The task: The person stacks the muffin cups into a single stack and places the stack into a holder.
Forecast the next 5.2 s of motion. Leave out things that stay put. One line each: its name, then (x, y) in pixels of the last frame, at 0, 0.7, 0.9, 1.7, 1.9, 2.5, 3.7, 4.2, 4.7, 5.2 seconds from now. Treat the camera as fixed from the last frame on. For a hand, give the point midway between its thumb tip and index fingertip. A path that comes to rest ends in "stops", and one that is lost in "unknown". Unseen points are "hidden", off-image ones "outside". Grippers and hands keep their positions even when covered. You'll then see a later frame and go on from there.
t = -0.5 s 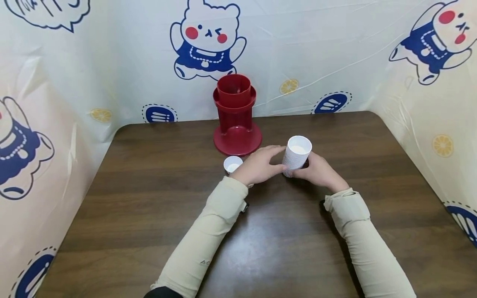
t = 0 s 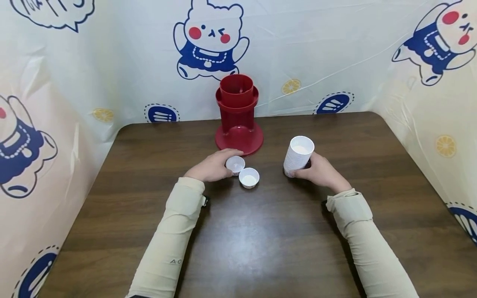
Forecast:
white muffin cup: (236, 165) (230, 166) (230, 167) (260, 139) (275, 136) (300, 136) (302, 146) hidden hidden hidden
white muffin cup: (249, 178) (249, 178) (249, 178) (249, 178) (249, 178) (249, 178) (249, 178) (249, 178) (248, 179) (255, 159)
left hand: (232, 163) (225, 165) (225, 164) (257, 138) (271, 135) (296, 135) (294, 146) (259, 165) (243, 178) (253, 159)

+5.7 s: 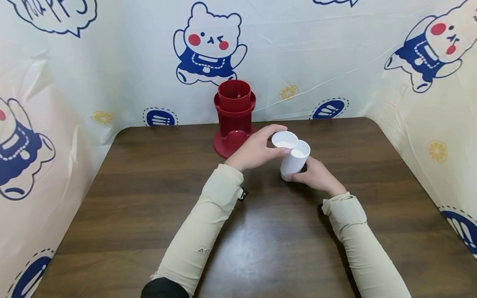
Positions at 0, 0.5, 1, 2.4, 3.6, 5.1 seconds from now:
stack of white muffin cups: (295, 161) (294, 162) (295, 160) (293, 158) (255, 76) (235, 74)
white muffin cup: (284, 142) (296, 140) (300, 146) hidden hidden hidden
left hand: (281, 140) (292, 138) (296, 143) (286, 162) (247, 80) (225, 82)
right hand: (284, 167) (284, 168) (285, 167) (285, 163) (246, 82) (229, 80)

